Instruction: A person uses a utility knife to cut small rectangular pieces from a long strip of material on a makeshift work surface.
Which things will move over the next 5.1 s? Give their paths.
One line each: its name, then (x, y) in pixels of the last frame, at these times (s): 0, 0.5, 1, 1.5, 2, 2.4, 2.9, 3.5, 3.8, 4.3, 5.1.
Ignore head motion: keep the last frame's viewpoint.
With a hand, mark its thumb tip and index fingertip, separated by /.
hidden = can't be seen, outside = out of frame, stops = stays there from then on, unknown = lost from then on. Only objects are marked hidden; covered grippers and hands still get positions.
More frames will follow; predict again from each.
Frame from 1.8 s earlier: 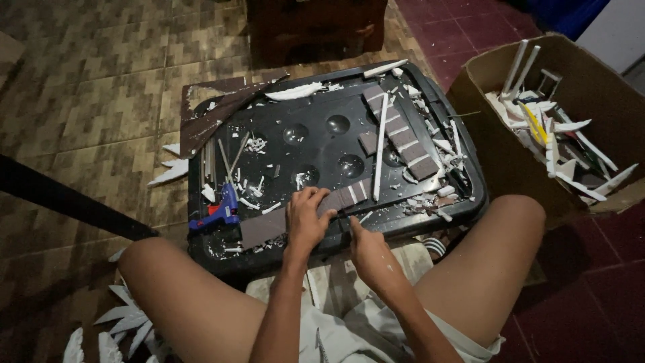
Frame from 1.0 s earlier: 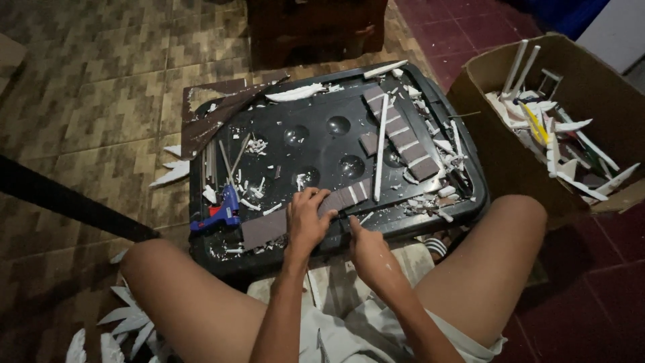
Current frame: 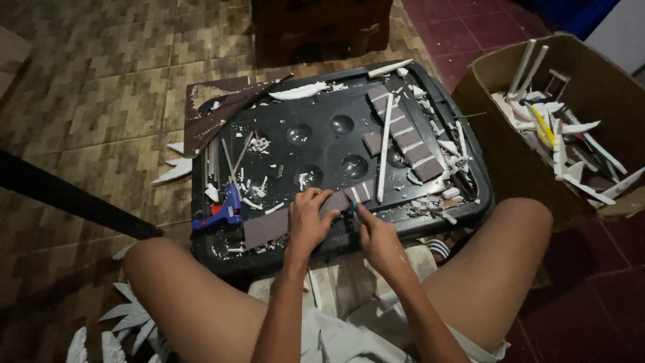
right hand: (364, 228)/(356, 206) (363, 226)/(354, 206) (364, 237)/(358, 215) (362, 243)/(358, 216) (367, 244)/(355, 216) (373, 236)/(368, 204) (363, 230)/(356, 204) (367, 237)/(354, 206) (372, 240)/(359, 209) (365, 232)/(356, 209) (363, 230)/(353, 204)

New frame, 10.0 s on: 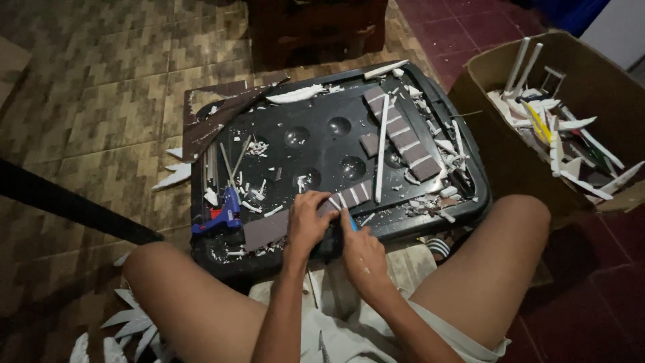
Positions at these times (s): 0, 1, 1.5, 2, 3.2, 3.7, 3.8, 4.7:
blue utility knife: (353, 224) (356, 229) (354, 215) (350, 215) (356, 212) (354, 217) (357, 219) (360, 198)
right hand: (356, 241)/(344, 211) (355, 248)/(352, 214) (360, 237)/(353, 209) (357, 232)/(351, 206) (367, 228)/(359, 202) (362, 221)/(355, 208) (365, 221)/(358, 207) (365, 222)/(360, 197)

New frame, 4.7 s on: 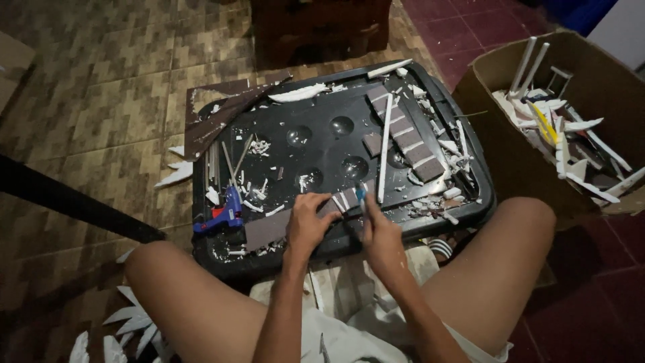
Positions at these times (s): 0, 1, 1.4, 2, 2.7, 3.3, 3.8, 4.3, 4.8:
long brown foam strip with white grooves: (309, 216) (309, 213) (335, 206) (339, 222) (331, 216) (338, 218) (333, 221) stops
blue utility knife: (363, 199) (382, 201) (391, 202) (376, 210) (358, 234) (378, 213) (368, 218) (365, 222) (363, 228)
left hand: (340, 216)/(331, 198) (337, 203)/(312, 192) (357, 202)/(329, 187) (292, 183)/(300, 187) (307, 180)/(302, 191) (309, 189)/(310, 185) (303, 195)/(306, 199) (303, 185)/(297, 189) (297, 189)/(299, 189)
right hand: (367, 222)/(362, 197) (381, 212)/(380, 198) (377, 209)/(377, 219) (349, 235)/(361, 232) (344, 240)/(352, 236) (353, 232)/(365, 233) (347, 235)/(356, 235) (346, 241)/(355, 238) (345, 242)/(358, 241)

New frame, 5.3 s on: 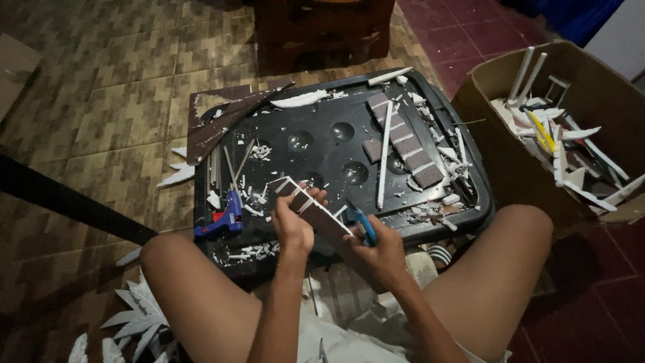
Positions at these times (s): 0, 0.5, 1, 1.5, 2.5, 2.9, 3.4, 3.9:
long brown foam strip with white grooves: (332, 230) (334, 223) (339, 219) (327, 209) (298, 210) (308, 221) (317, 218) (317, 216)
blue utility knife: (366, 227) (373, 219) (391, 219) (395, 213) (359, 226) (386, 223) (358, 232) (355, 229)
left hand: (292, 193)/(303, 185) (314, 186)/(310, 180) (285, 187)/(295, 179) (310, 190)/(307, 189) (312, 212)/(307, 196) (324, 230)/(325, 209) (335, 225)/(329, 204) (336, 221)/(328, 204)
right hand: (346, 241)/(357, 238) (352, 237)/(361, 232) (360, 235)/(374, 230) (364, 218)/(376, 228) (352, 229)/(355, 232) (383, 213)/(380, 219) (348, 232)/(352, 242) (346, 227)/(351, 240)

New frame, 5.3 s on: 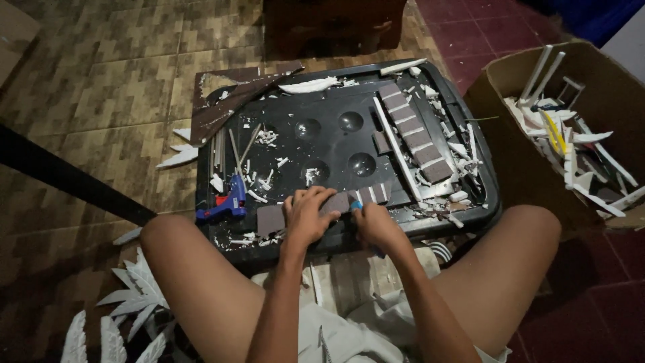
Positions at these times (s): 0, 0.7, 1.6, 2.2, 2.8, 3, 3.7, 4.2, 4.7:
blue utility knife: (361, 215) (361, 211) (360, 214) (363, 221) (362, 219) (363, 224) stops
right hand: (352, 215)/(360, 230) (354, 212)/(363, 225) (353, 214)/(362, 229) (357, 223)/(365, 244) (354, 223)/(364, 239) (359, 226)/(365, 243) (357, 230)/(363, 244) (350, 229)/(358, 243) (350, 232)/(357, 244)

